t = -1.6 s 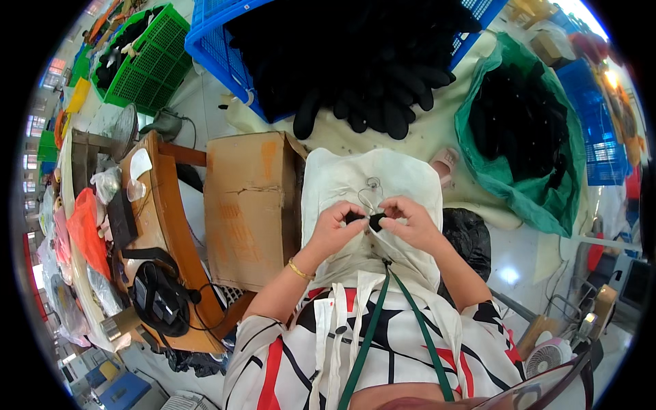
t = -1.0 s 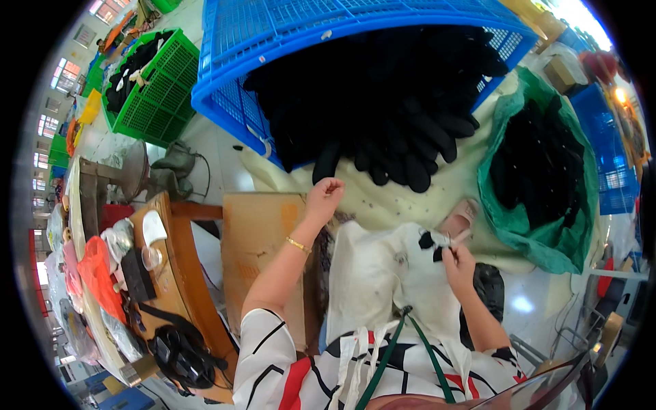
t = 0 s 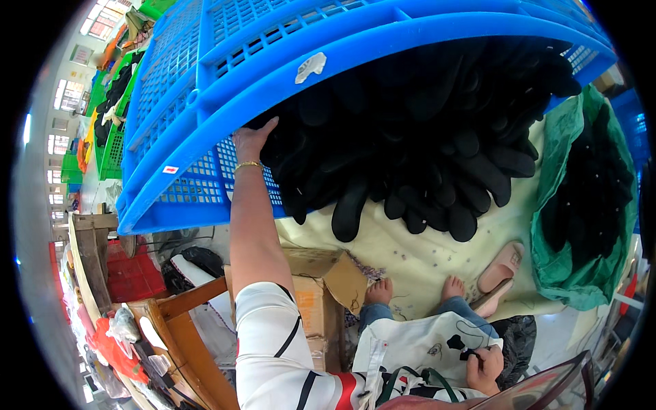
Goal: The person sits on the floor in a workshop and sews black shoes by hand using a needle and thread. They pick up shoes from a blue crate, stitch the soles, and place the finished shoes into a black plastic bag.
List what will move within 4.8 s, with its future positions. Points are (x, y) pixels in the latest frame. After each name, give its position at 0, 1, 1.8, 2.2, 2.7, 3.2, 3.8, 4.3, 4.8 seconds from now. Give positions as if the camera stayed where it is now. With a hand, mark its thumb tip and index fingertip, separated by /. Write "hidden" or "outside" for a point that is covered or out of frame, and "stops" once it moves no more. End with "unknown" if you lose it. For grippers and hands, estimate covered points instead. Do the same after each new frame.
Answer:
bunch of black shoes: hidden (288, 158) (293, 318) (277, 372) (261, 377) stops
bunch of black shoes: hidden hidden hidden hidden hidden (299, 168) (301, 169) (327, 216) (265, 326)
left hand: (278, 121)/(241, 124) (315, 169)/(312, 170) (310, 337)/(303, 335) (284, 365)/(263, 371) (289, 307)/(276, 302) (321, 185)/(298, 159) (318, 186)/(304, 177) (334, 222)/(316, 216) (271, 333)/(274, 325)

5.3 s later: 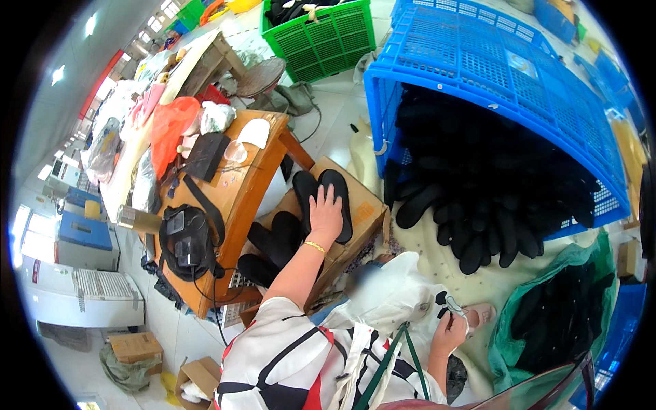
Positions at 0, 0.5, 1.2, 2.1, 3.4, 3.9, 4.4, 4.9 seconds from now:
bunch of black shoes: hidden hidden (402, 180) (426, 199) (419, 214) (423, 222) (430, 220) (408, 201)
left hand: (338, 214)/(337, 196) (343, 215)/(336, 206) (396, 184)/(384, 184) (409, 198)/(412, 191) (407, 214)/(410, 215) (415, 231)/(414, 232) (421, 226)/(421, 226) (393, 196)/(404, 197)
right hand: (448, 314)/(451, 314) (445, 315)/(448, 315) (446, 326)/(450, 324) (442, 326)/(449, 321) (440, 324)/(448, 320) (439, 325)/(448, 320) (438, 323)/(446, 320) (443, 317)/(448, 318)

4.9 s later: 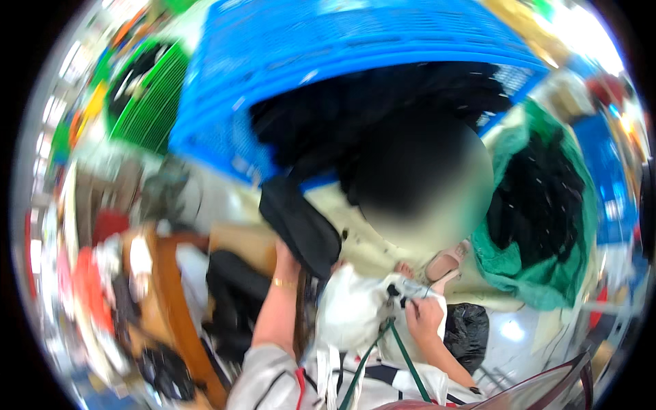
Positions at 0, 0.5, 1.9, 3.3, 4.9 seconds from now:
bunch of black shoes: (299, 225) (230, 308) (231, 302) (241, 311) (241, 311)
small black fabric piece: (405, 301) (407, 304) (407, 300) (388, 355) (397, 347)
left hand: (289, 222)/(302, 214) (235, 312)/(211, 309) (252, 276)/(250, 263) (376, 363)/(376, 357) (269, 314)/(264, 307)
right hand: (410, 303)/(415, 301) (413, 304)/(418, 301) (414, 299)/(418, 296) (399, 345)/(398, 346) (399, 342)/(398, 341)

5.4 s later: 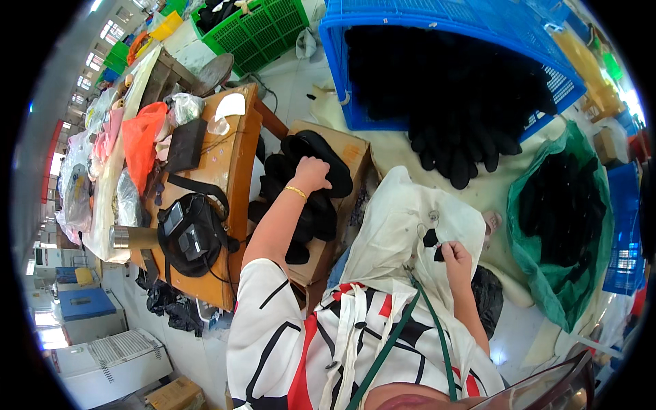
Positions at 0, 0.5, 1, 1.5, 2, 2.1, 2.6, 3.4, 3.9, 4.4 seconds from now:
black cloth shoe: (326, 164) (398, 221) (411, 233) (409, 237) (398, 234) stops
small black fabric piece: (440, 253) (441, 224) hidden hidden hidden hidden hidden hidden hidden hidden
needle with thread: hidden hidden (448, 221) (431, 210) (467, 247) (494, 262) (429, 242) (410, 232) stops
left hand: (330, 186)/(323, 173) (413, 243)/(409, 228) (418, 244)/(414, 245) (400, 229)/(400, 240) (397, 223)/(401, 226) (397, 223)/(401, 227) (406, 227)/(399, 222) (404, 230)/(395, 226) (402, 229)/(392, 228) (403, 228)/(402, 226)
right hand: (444, 245)/(441, 248) (448, 220)/(444, 219) (449, 227)/(450, 226) (432, 217)/(432, 215) (475, 246)/(468, 246) (504, 262)/(499, 263) (436, 248)/(433, 245) (417, 242)/(414, 238) stops

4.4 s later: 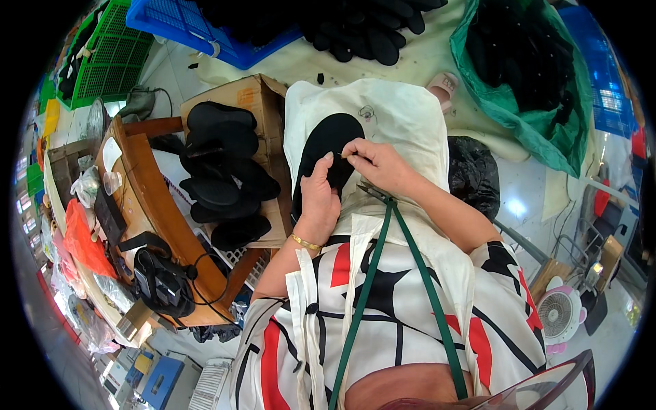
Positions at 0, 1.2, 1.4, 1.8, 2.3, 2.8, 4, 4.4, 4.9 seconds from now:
black cloth shoe: (328, 162) (318, 181) (331, 165) (349, 132) (366, 142) (364, 154) (368, 153) (366, 156) (372, 157)
needle with thread: (339, 155) (356, 150) (402, 128) (469, 100) (485, 123) (465, 139) (475, 142) (468, 141) (468, 145)
left hand: (329, 154)/(330, 151) (362, 174)/(357, 181) (377, 173)/(363, 172) (373, 172)/(364, 160) (380, 182)/(376, 167) (372, 186)/(365, 173) (375, 177)/(361, 170) (376, 176)/(355, 169) (379, 181)/(371, 168)
right hand: (353, 160)/(350, 154) (361, 137)/(361, 143) (386, 136)/(387, 139) (492, 92)/(486, 104) (502, 121)/(496, 127) (490, 131)/(486, 135) (490, 135)/(487, 138) (480, 133)/(478, 137) (482, 140)/(481, 141)

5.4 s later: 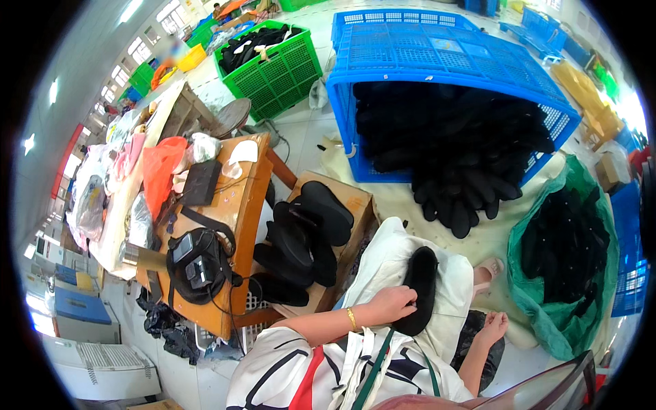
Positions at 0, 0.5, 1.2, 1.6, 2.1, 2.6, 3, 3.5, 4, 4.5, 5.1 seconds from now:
needle with thread: (489, 315) (468, 300) (410, 306) (410, 306) (412, 310) (414, 310) (415, 310) (415, 311) (415, 311) (412, 310) (404, 304)
left hand: (414, 309)/(412, 302) (410, 304)/(409, 305) (403, 299)/(406, 300) (403, 299)/(406, 300) (409, 307)/(407, 304) (411, 309)/(409, 306) (411, 308)/(409, 306) (413, 306)/(411, 304) (412, 307)/(411, 304) (411, 312)/(410, 309) (400, 309)/(401, 305)
right hand: (502, 313)/(501, 312) (471, 300)/(470, 296) (415, 315)/(414, 312) (415, 315)/(415, 311) (415, 316)/(412, 317) (416, 313)/(413, 316) (415, 312)/(415, 318) (417, 315)/(415, 315) (416, 315)/(413, 316) (425, 308)/(422, 297) (410, 304)/(410, 304)

